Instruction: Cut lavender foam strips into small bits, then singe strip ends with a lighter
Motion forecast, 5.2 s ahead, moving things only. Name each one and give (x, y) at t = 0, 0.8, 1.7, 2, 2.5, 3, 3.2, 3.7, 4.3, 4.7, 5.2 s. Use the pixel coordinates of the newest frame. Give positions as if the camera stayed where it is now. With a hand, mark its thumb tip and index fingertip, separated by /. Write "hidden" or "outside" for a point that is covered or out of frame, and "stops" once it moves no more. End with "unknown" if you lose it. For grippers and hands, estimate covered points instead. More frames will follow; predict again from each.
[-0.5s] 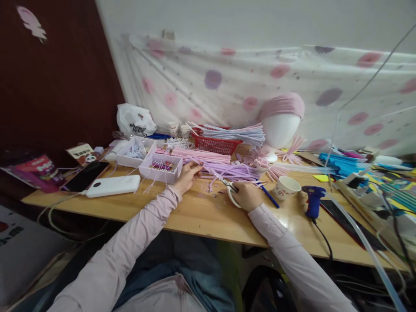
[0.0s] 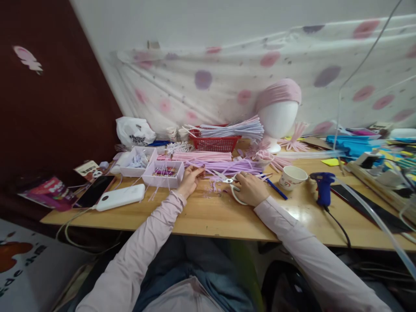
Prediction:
right hand: (231, 187)/(236, 183) (228, 189)/(237, 187) (232, 188)/(235, 185) (231, 189)/(235, 186) (231, 191)/(236, 188) (230, 190)/(238, 190) (231, 189)/(238, 191) (231, 188)/(239, 191) (230, 187)/(237, 183) (228, 188)/(237, 187) (231, 187)/(238, 189)

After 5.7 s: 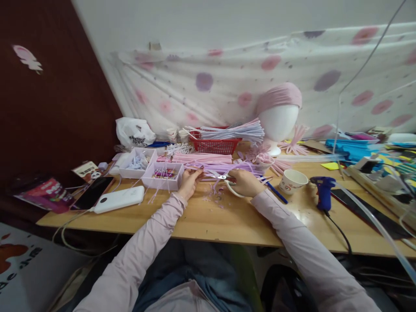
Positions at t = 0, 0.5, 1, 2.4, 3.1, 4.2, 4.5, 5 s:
right hand: (225, 182)/(231, 182) (231, 184)/(233, 183) (229, 185)/(233, 184) (229, 186)/(236, 183) (232, 186)/(236, 188) stops

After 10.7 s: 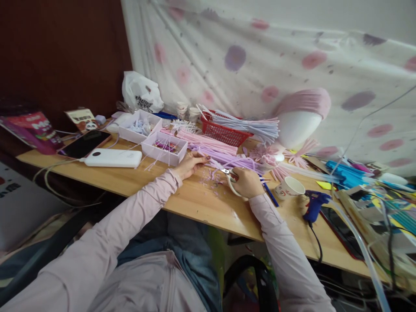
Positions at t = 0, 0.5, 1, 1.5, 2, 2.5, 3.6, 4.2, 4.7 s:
right hand: (227, 179)/(235, 180) (229, 178)/(234, 181) (231, 178)/(236, 182) (235, 174)/(238, 177) (228, 177)/(232, 175) stops

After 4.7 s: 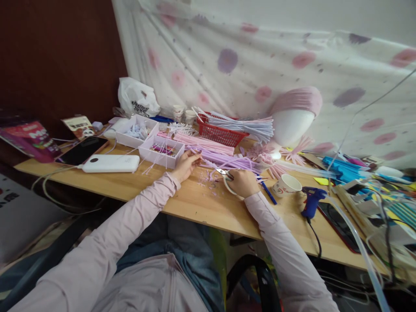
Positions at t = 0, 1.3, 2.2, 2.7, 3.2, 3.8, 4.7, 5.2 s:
white-handled scissors: (225, 173) (236, 169) (240, 158) (227, 168) (225, 170) (225, 170) (237, 165) (226, 171)
right hand: (224, 178)/(231, 181) (235, 173)/(232, 184) (232, 165)/(244, 167) (229, 174)/(232, 173) (226, 174)/(230, 174) (227, 175)/(231, 177) (236, 170)/(240, 171) (228, 175)/(231, 174)

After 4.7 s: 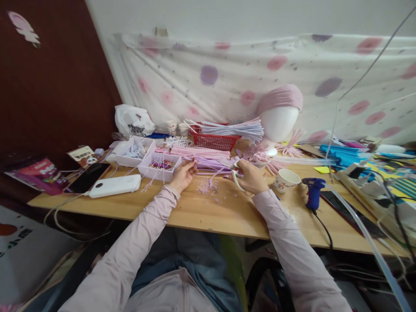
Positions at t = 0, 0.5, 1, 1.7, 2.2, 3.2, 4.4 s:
white-handled scissors: (233, 168) (224, 175) stops
left hand: (194, 162)/(193, 160) (200, 167)/(197, 162) (204, 167)/(202, 167) (199, 166)/(201, 164) (200, 167)/(201, 162) (199, 167)/(201, 161) (199, 164)/(196, 165)
right hand: (233, 173)/(237, 173) (227, 179)/(229, 178) (223, 181)/(228, 179) (224, 181)/(228, 180) (221, 181)/(227, 178) (222, 182)/(227, 179) (225, 181)/(229, 182)

